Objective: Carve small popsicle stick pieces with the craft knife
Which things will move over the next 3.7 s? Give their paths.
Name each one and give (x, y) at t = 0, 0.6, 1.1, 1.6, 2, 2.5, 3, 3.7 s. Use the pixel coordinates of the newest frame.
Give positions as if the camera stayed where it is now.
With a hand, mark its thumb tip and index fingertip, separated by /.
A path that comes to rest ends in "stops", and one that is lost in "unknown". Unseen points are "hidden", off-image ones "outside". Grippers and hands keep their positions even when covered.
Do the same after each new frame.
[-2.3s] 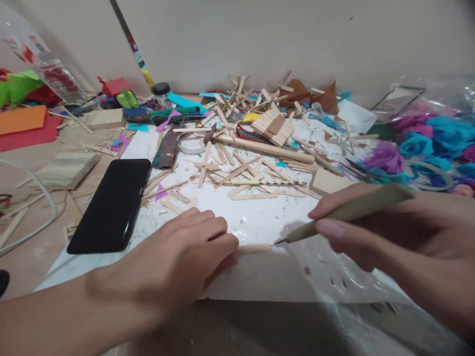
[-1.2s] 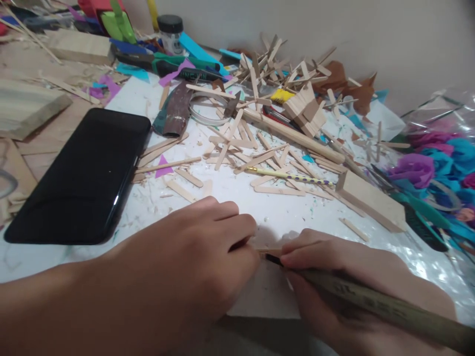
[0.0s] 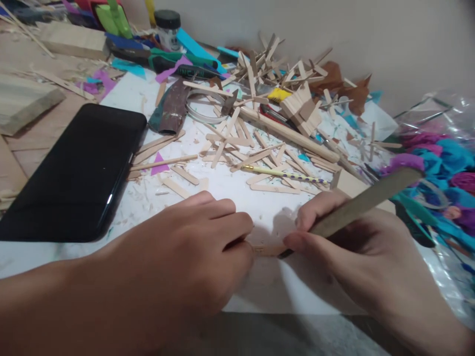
wooden-handled craft knife: (353, 211) (360, 223) (322, 203) (274, 196) (287, 196) (307, 201) (287, 204) (325, 210)
notched popsicle stick: (263, 251) (262, 251) (253, 249) (265, 258) (265, 260) (267, 259) (267, 270) (266, 273)
left hand: (235, 249)/(234, 272) (243, 249)/(235, 266) (245, 258)/(237, 269) (239, 264)/(243, 275) (244, 256)/(248, 275) (239, 242)/(245, 268) (241, 262)/(241, 273) (224, 247)/(226, 272)
right hand: (275, 236)/(299, 246) (271, 237)/(283, 264) (253, 245)/(269, 268) (241, 222)/(282, 241) (264, 208)/(281, 242) (269, 219)/(277, 247) (254, 236)/(290, 259) (292, 223)/(293, 243)

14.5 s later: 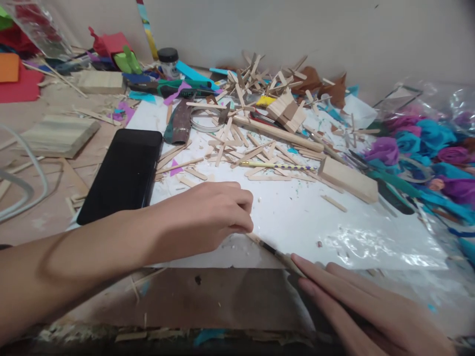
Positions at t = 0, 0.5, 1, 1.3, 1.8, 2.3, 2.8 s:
right hand: (321, 282)/(288, 264) (313, 283)/(285, 262) (310, 281)/(285, 260) (309, 286)/(282, 258) (308, 286)/(281, 256) (311, 288)/(284, 260) (308, 281)/(281, 259)

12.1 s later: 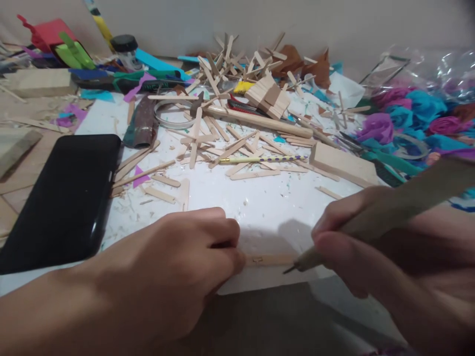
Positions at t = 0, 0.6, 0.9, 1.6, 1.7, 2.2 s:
wooden-handled craft knife: hidden (335, 227) (323, 226) (305, 232) (317, 219) (345, 218)
left hand: (228, 254)/(236, 280) (229, 253)/(234, 279) (235, 255)/(234, 281) (225, 257)/(226, 285) (224, 258)/(219, 289) (223, 255)/(232, 286)

